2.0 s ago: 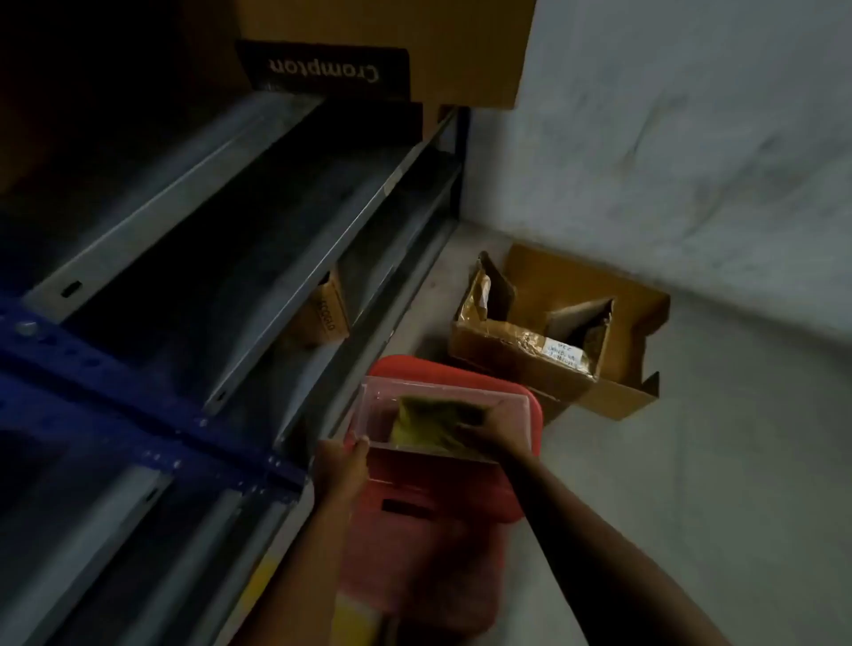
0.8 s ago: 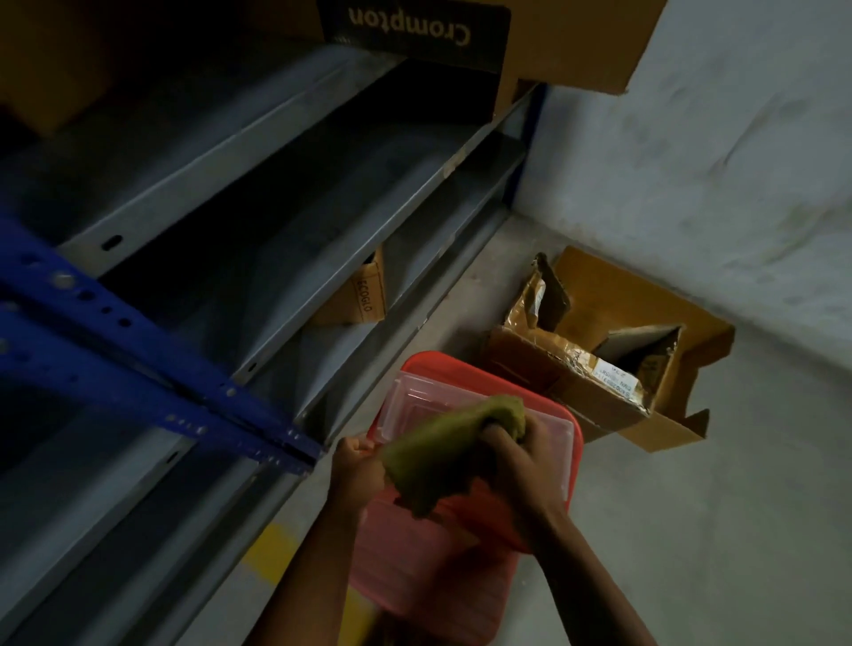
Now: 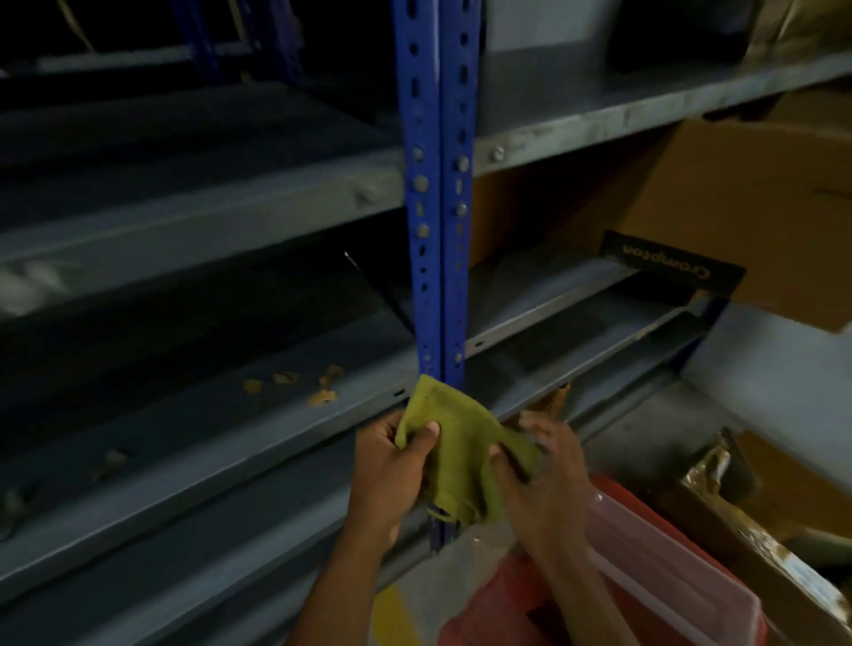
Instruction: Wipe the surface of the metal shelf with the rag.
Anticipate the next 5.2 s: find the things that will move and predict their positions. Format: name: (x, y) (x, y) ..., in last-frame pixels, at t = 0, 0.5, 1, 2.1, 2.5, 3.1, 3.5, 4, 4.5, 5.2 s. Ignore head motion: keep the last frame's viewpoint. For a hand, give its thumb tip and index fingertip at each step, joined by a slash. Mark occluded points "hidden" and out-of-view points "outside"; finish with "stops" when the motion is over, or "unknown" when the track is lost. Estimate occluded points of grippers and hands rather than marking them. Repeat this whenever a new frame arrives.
yellow-green rag: (459, 449) (379, 475) (375, 344) (364, 346) (341, 385) (330, 377) (319, 361) (314, 358) (325, 400) (325, 394)
left hand: (435, 425)/(443, 424) (275, 422)/(330, 439) (246, 454)/(251, 423) (255, 463)/(243, 420) (261, 463)/(245, 420) (253, 483)/(223, 424) stops
right hand: (494, 444)/(512, 427) (401, 450)/(402, 430) (363, 359)/(364, 350) (364, 358)/(350, 333) (348, 381)/(315, 373) (344, 375)/(302, 359) (344, 371)/(293, 354) (331, 367)/(292, 354) (345, 394)/(286, 393) (309, 373)/(300, 368)

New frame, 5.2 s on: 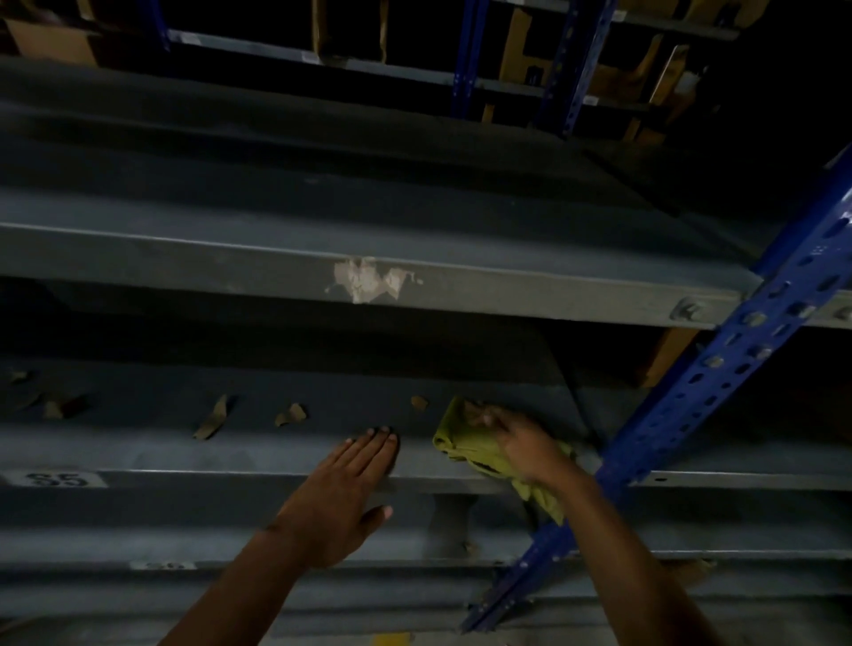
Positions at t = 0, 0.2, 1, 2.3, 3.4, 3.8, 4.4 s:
yellow-green rag: (485, 448) (488, 447) (447, 419) (475, 434) (441, 444) (401, 413) (325, 417)
left hand: (395, 503)/(396, 429) (395, 504)/(397, 429) (395, 498)/(394, 427) (351, 515)/(352, 442) (295, 525)/(310, 458) (283, 525)/(291, 454) (170, 540)/(209, 464)
right hand: (480, 420)/(469, 408) (461, 446)/(466, 393) (434, 430)/(417, 394) (457, 429)/(453, 388) (421, 435)/(414, 395) (376, 408)/(382, 374) (310, 415)/(290, 390)

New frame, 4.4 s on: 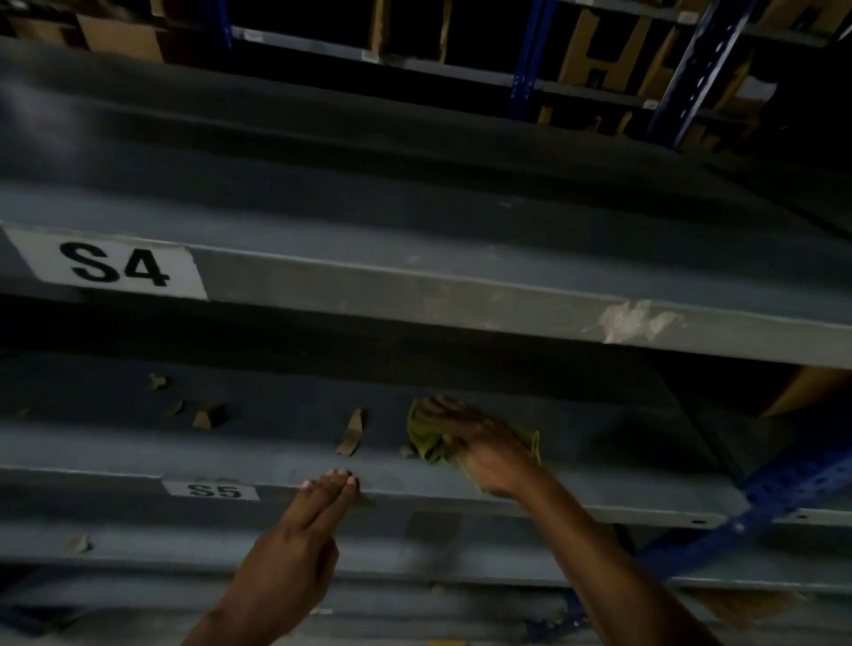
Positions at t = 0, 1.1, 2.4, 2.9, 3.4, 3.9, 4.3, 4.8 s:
yellow-green rag: (459, 437) (457, 452) (378, 437) (361, 433) (335, 437) (292, 440) (325, 434) (275, 420)
left hand: (323, 558)/(358, 483) (281, 525)/(300, 465) (259, 518)/(296, 461) (156, 537)/(171, 459) (137, 536)/(164, 457) (134, 526)/(166, 455) (129, 540)/(153, 460) (84, 529)/(121, 453)
right hand: (444, 435)/(420, 407) (434, 453)/(432, 394) (351, 438)/(342, 396) (328, 437)/(334, 386) (311, 434)/(310, 390) (263, 454)/(256, 401) (301, 432)/(305, 388) (260, 404)/(257, 381)

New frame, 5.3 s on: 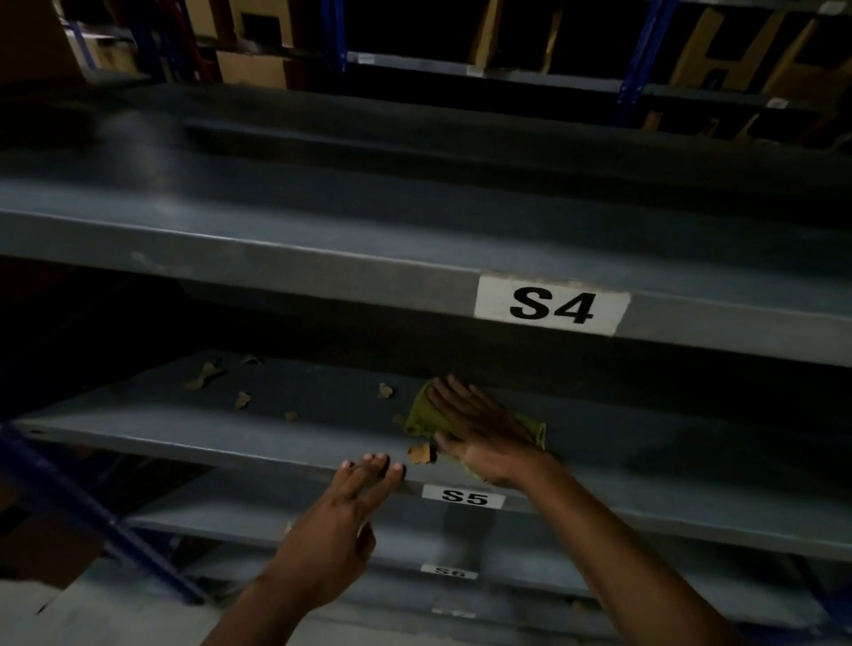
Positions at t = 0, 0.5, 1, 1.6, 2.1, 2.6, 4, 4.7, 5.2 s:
yellow-green rag: (463, 421) (468, 422) (434, 447) (421, 406) (418, 441) (397, 473) (367, 416) (336, 408) (315, 441)
left hand: (371, 513)/(396, 453) (325, 501)/(336, 438) (317, 498)/(333, 435) (314, 491)/(332, 432) (303, 491)/(331, 435) (299, 497)/(329, 438) (163, 485)/(175, 419) (174, 472)/(199, 421) (173, 472)/(199, 420)
right hand: (438, 431)/(432, 383) (453, 416)/(435, 385) (434, 450)/(393, 417) (426, 405)/(387, 378) (412, 430)/(381, 410) (382, 470)/(350, 437) (351, 411)/(341, 375) (325, 400)/(301, 386) (307, 439)/(269, 427)

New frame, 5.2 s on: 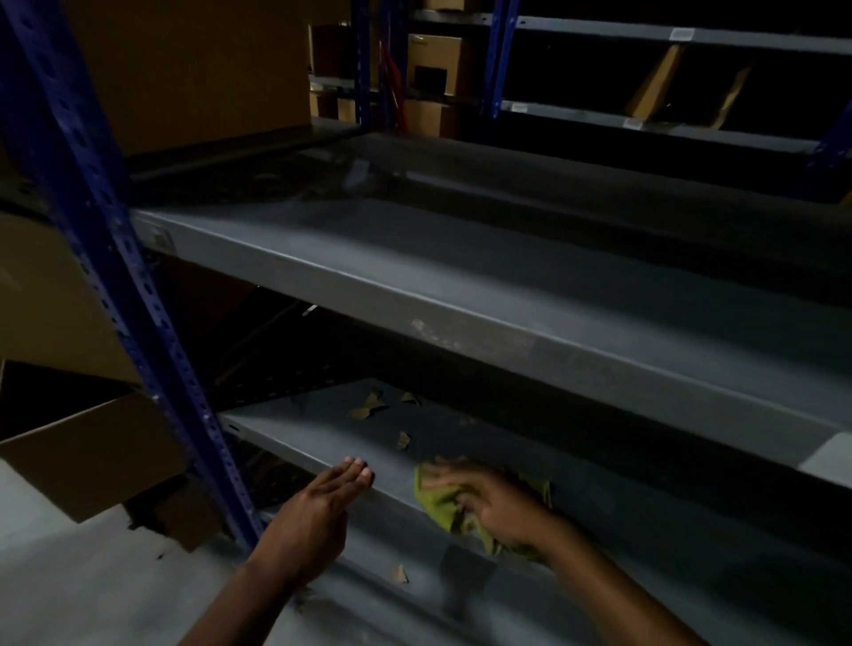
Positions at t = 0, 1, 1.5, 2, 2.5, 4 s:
yellow-green rag: (469, 503) (450, 467) (401, 418) (405, 446) (406, 468) (377, 422)
left hand: (341, 501)/(372, 456) (340, 498)/(371, 451) (334, 497)/(371, 447) (333, 515)/(362, 462) (317, 473)/(331, 430) (347, 449)/(330, 420)
right hand: (460, 499)/(425, 476) (442, 448)/(416, 440) (396, 419)/(370, 396) (395, 439)/(371, 430) (404, 465)/(367, 455) (369, 423)/(346, 397)

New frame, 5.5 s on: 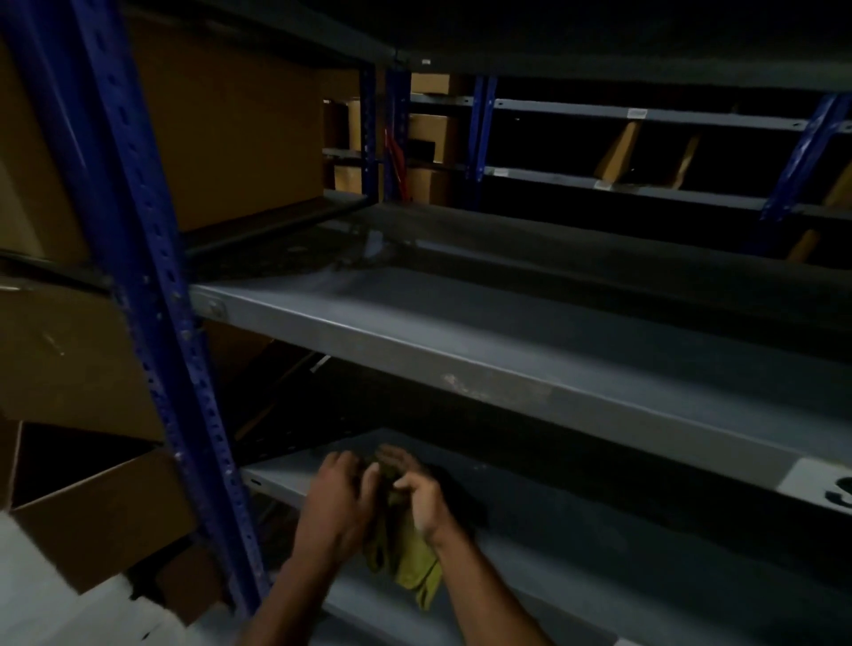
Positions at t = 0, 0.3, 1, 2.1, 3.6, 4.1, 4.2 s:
yellow-green rag: (397, 533) (376, 525) (375, 470) (422, 506) (461, 514) (489, 545) (476, 542)
left hand: (375, 472)/(367, 484) (364, 497)/(364, 480) (411, 476)/(396, 458) (460, 512)/(454, 470) (506, 504)/(479, 482) (533, 560)/(506, 503) (518, 551)/(491, 496)

